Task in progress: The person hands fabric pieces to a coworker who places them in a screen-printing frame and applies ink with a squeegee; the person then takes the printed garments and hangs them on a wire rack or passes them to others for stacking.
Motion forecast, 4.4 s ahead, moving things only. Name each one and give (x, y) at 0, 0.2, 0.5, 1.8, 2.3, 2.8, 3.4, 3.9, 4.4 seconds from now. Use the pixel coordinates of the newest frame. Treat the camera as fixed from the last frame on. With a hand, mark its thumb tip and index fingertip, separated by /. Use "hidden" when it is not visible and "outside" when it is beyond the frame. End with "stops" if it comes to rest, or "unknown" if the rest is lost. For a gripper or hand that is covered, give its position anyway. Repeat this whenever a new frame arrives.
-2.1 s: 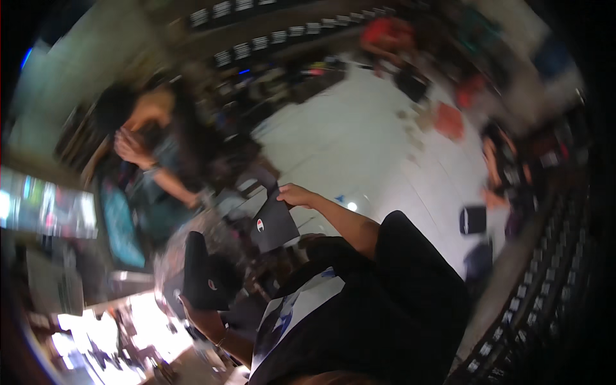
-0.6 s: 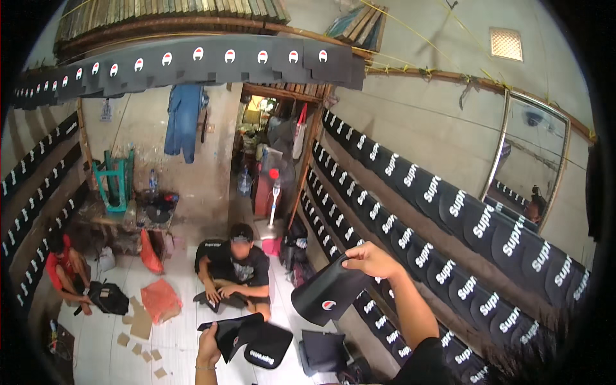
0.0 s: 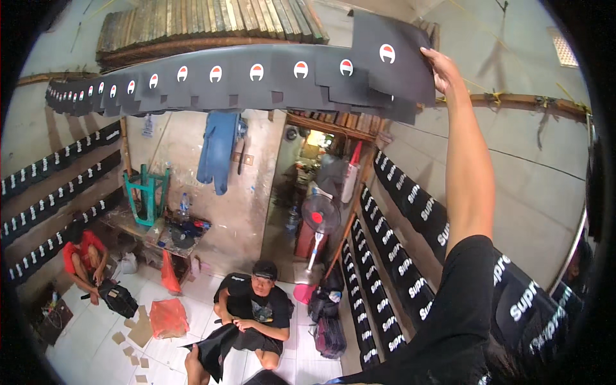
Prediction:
black fabric piece with red-white logo: (390, 61) (383, 77) (382, 81) (391, 92) (391, 92) (391, 92) hidden hidden hidden
black fabric piece with red-white logo: (214, 349) (219, 355) (232, 358) (407, 72) (418, 87) (422, 96) hidden hidden hidden
left hand: (194, 344)/(205, 343) (203, 353)/(216, 349) (211, 354)/(223, 352) (219, 341)/(235, 339) (225, 354)/(236, 348) (223, 379)/(228, 377) outside unknown
right hand: (423, 47)/(418, 49) (415, 59)/(410, 62) (420, 63)/(421, 66) (439, 57)/(432, 56) (442, 72)/(437, 74) (444, 126)/(443, 123) outside outside unknown

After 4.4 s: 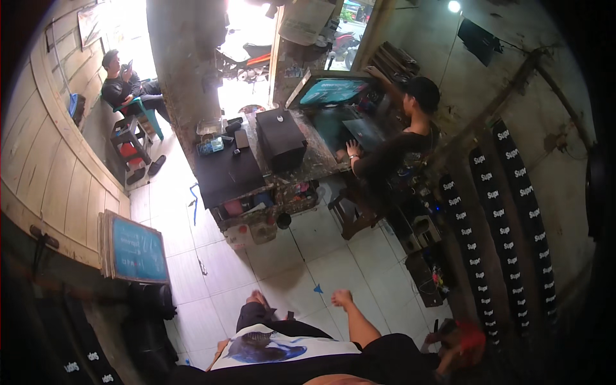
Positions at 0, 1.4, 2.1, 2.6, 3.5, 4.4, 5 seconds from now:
black fabric piece with red-white logo: hidden hidden hidden (364, 140) (364, 140) (320, 142) (259, 176)
left hand: (232, 339)/(229, 338) (238, 233)/(241, 238) (248, 217)/(250, 222) (248, 221)/(250, 226) (233, 243)/(234, 249) (200, 241)/(203, 246) (216, 141)/(229, 142)
right hand: (334, 294)/(332, 296) (319, 205)/(319, 208) (321, 207)/(321, 210) (321, 207)/(321, 208) (310, 148)/(309, 161) (316, 121)/(320, 124) (263, 139)/(265, 134)

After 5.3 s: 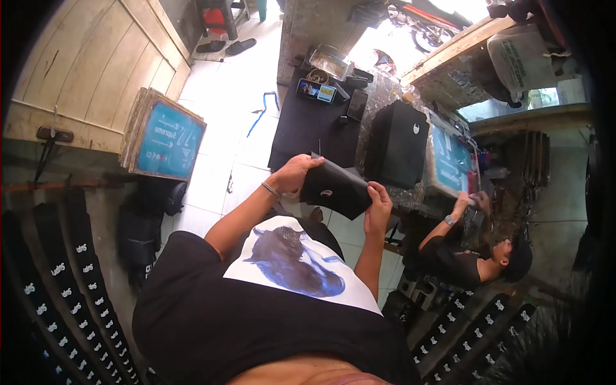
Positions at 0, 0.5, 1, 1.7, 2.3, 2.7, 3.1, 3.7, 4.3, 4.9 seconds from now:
black fabric piece with red-white logo: (334, 189) (254, 136) (281, 149) (283, 153) (305, 159) (325, 172) (330, 160) (359, 225) (245, 341) (214, 366)
black fabric piece with red-white logo: hidden hidden hidden hidden (387, 143) (382, 146) (415, 176) (317, 340) (167, 350) (127, 369)
left hand: (322, 154)/(327, 168) (245, 135)/(255, 139) (268, 136)/(275, 146) (271, 145)/(271, 158) (277, 138)/(286, 143) (279, 149)/(285, 153) (296, 141)/(300, 144) (374, 241)/(376, 241) (251, 378)/(245, 372) outside
right hand: (373, 187)/(373, 183) (343, 237)/(339, 238) (347, 224)/(345, 223) (341, 233)/(338, 232) (406, 192)/(399, 190) (401, 157)/(397, 165) (426, 185)/(422, 187) (301, 340)/(297, 337) (161, 350)/(158, 347) (117, 366)/(116, 363)

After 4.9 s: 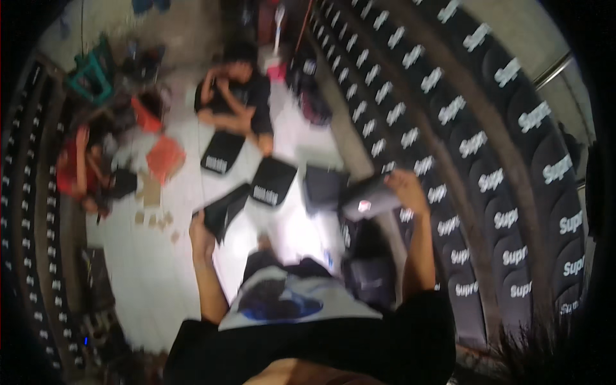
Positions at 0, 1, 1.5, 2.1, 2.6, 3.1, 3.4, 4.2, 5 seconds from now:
black fabric piece with red-white logo: (224, 211) (251, 78) (260, 76) (276, 66) outside hidden hidden hidden hidden
left hand: (196, 211)/(207, 211) (233, 75)/(246, 75) (241, 74)/(251, 74) (251, 54)/(264, 57) (266, 58)/(279, 61) (287, 35)/(295, 36) (290, 33)/(297, 34) (249, 80)/(255, 85) (226, 316)/(228, 310)

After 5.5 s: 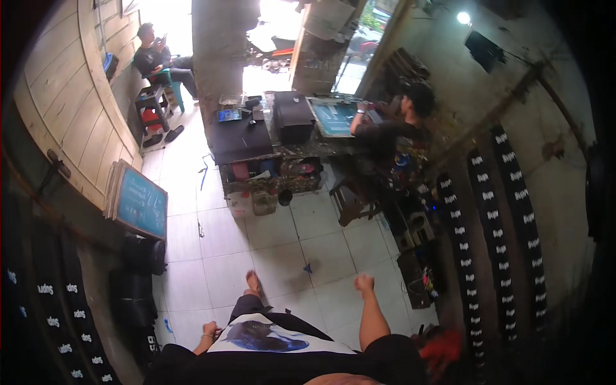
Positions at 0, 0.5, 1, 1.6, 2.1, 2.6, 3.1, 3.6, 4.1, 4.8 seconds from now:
left hand: (212, 320)/(214, 322) (204, 226)/(211, 230) (231, 162)/(234, 162) (261, 143)/(261, 141) (259, 141)/(258, 139) (246, 145)/(246, 142) (253, 139)/(253, 136) (258, 138)/(259, 137) (266, 136)/(265, 134) (264, 134)/(263, 131)
right hand: (360, 277)/(357, 279) (282, 228)/(281, 231) (285, 192)/(283, 194) (306, 184)/(306, 186) (307, 177)/(307, 180) (292, 154)/(290, 156) (297, 163)/(297, 164) (301, 154)/(299, 156) stops

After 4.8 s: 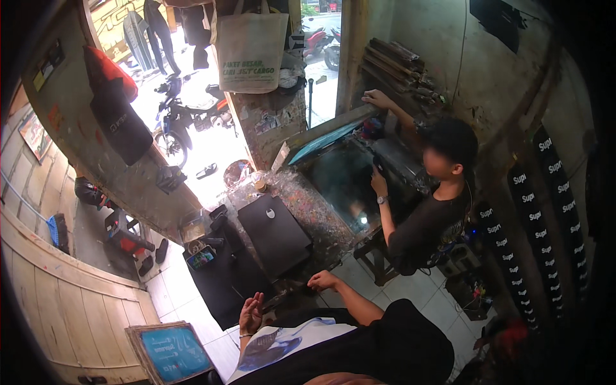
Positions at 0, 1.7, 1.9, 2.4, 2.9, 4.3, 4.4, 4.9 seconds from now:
black fabric piece with red-white logo: (379, 173) (240, 303) (236, 317) (222, 328) (224, 330) (211, 332) (209, 328) (218, 298)
left hand: (255, 302)/(252, 298) (198, 311)/(214, 309) (199, 318)/(212, 318) (192, 325)/(203, 324) (196, 325)/(208, 327) (204, 325)/(202, 317) (205, 323)/(201, 314) (190, 311)/(199, 307)
right hand: (309, 283)/(308, 285) (247, 286)/(244, 285) (242, 297)/(240, 297) (240, 311)/(237, 308) (242, 312)/(240, 311) (267, 297)/(264, 297) (278, 288)/(276, 288) (327, 258)/(323, 259)

